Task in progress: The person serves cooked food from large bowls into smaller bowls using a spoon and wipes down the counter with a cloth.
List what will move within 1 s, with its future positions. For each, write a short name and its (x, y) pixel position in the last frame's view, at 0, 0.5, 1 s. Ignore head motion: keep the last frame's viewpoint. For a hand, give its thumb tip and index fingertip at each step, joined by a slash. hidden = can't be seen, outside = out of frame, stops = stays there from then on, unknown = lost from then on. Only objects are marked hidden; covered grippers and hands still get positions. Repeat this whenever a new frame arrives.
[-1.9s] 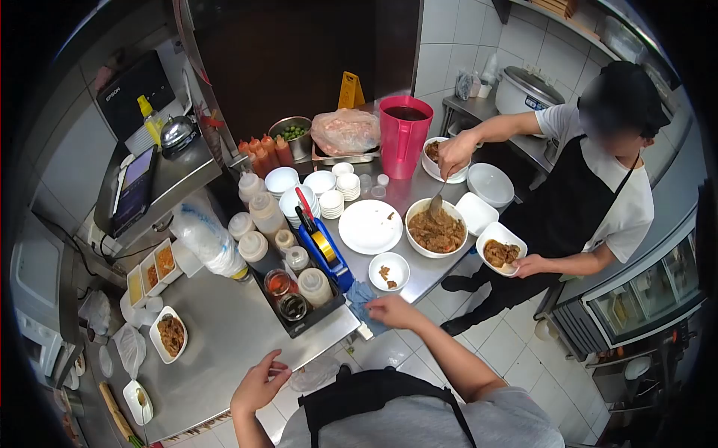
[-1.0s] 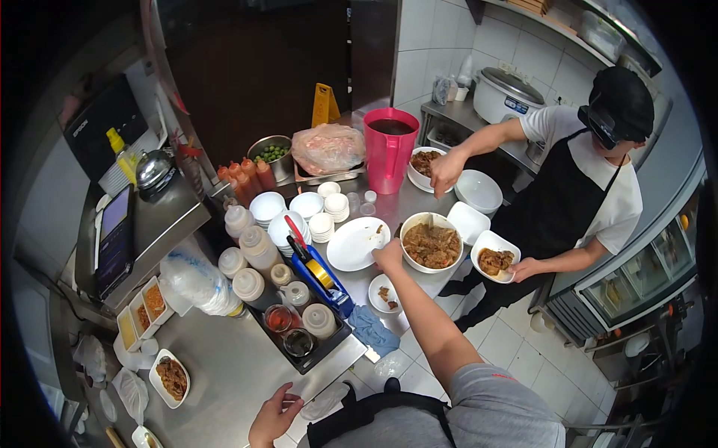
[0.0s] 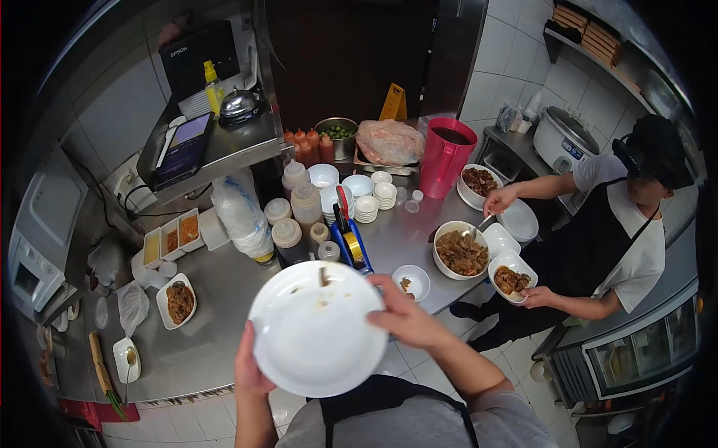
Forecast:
white round plate: (317, 328) (242, 349) (248, 322)
left hand: (241, 320)/(280, 310) (212, 367)/(224, 356) (222, 345)/(222, 346)
right hand: (366, 316)/(361, 280) (388, 285)/(378, 274) (434, 162)/(456, 162)

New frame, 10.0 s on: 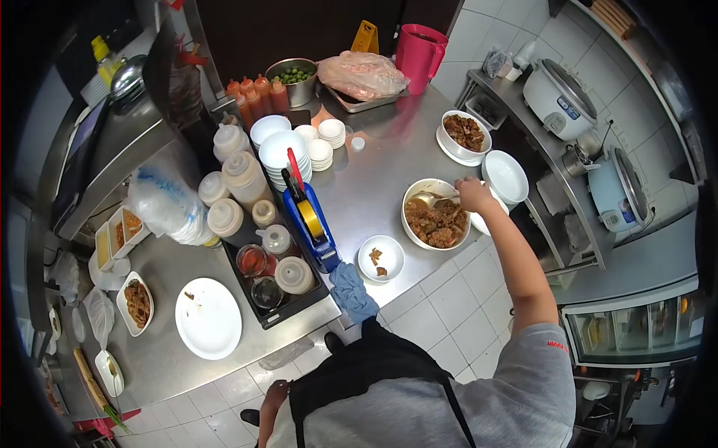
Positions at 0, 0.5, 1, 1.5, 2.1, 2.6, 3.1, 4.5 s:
small white bowl: (380, 258) (380, 258) (378, 257) (374, 256) (381, 227) (382, 218) (387, 215) (390, 218)
metal serving spoon: (440, 197) (441, 198) (472, 204) (447, 205) (463, 193) (459, 216) (460, 200) (448, 206)
left hand: (283, 380)/(287, 383) (366, 344)/(364, 330) (387, 276)/(357, 266) (376, 275)/(361, 258) (376, 244)/(367, 229) (374, 230)/(367, 215) (380, 229)/(370, 215) (383, 228)/(373, 214)
right hand: (462, 198)/(458, 187) (474, 201)/(468, 196) (502, 199)/(500, 193) (477, 200)/(474, 198) (494, 205)/(493, 200) (485, 222)/(477, 219) (496, 202)/(492, 200) (486, 196)/(470, 197)

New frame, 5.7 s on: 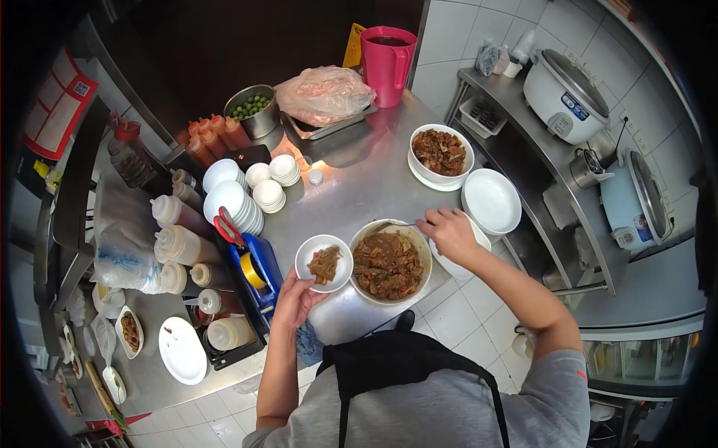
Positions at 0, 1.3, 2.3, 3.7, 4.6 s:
small white bowl: (323, 263) (349, 256) (307, 278) (343, 251) (320, 263)
metal serving spoon: (402, 225) (424, 231) (388, 234) (381, 203) (395, 232)
left hand: (312, 282)/(311, 260) (333, 272)/(330, 249) (295, 298)/(292, 273) (326, 269)/(330, 246) (306, 281)/(308, 260)
right hand: (433, 231)/(424, 225) (459, 234)/(448, 231) (409, 225)/(401, 229) (437, 208)/(426, 201) (423, 219)/(411, 224)

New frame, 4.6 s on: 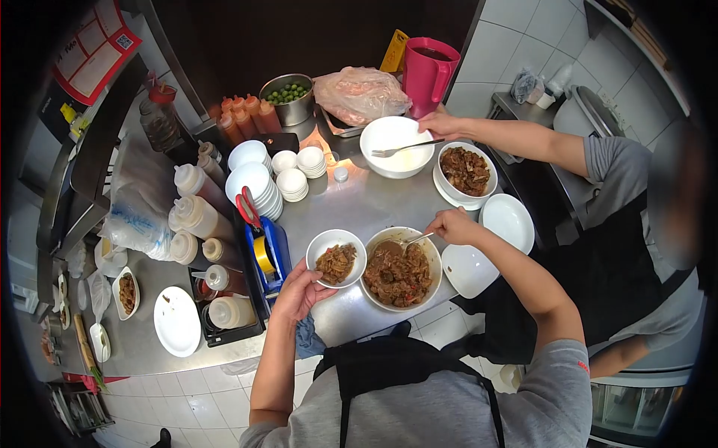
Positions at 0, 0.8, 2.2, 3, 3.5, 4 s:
small white bowl: (335, 259) (370, 268) (326, 277) (328, 280) (324, 281) hidden
metal serving spoon: (412, 241) (386, 242) (421, 240) (436, 252) (438, 269) (445, 275)
left hand: (319, 274)/(324, 254) (350, 277)/(357, 261) (310, 295)/(312, 271) stops
right hand: (440, 233)/(428, 236) (434, 243)/(420, 237) (453, 227)/(446, 228) (449, 247)/(447, 241) (446, 258)/(444, 253) (461, 253)/(457, 249)

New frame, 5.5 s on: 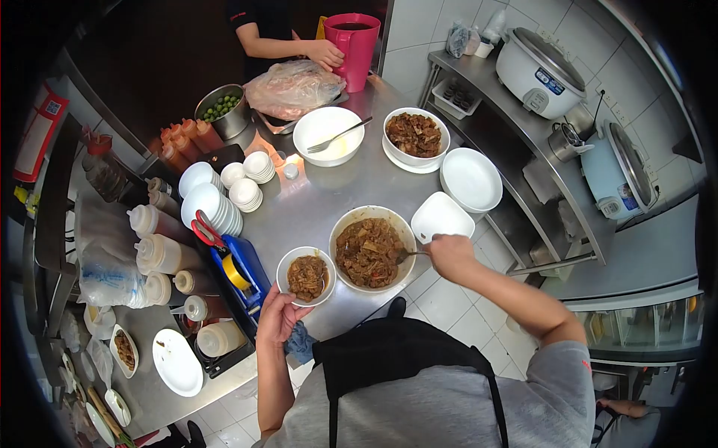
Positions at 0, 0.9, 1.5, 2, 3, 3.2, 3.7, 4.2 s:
small white bowl: (306, 277) (305, 277) (309, 277) (305, 282) (309, 282) (308, 282) (309, 276) (332, 259)
metal serving spoon: (412, 253) (408, 219) (404, 248) (396, 258) (394, 270) (393, 271) (401, 273) (390, 241)
left hand: (291, 296)/(292, 273) (289, 295)/(291, 273) (293, 296)/(296, 274) (291, 302)/(291, 278) (294, 302)/(295, 278) (293, 302)/(294, 278) (294, 295)/(297, 270) (317, 277)/(312, 249)
right hand: (434, 255)/(431, 256) (442, 229)/(441, 228) (432, 247)/(428, 248) (409, 253)/(406, 251) (421, 262)/(422, 262) (410, 272)/(409, 273) (427, 277)/(426, 274) (422, 242)/(422, 239)

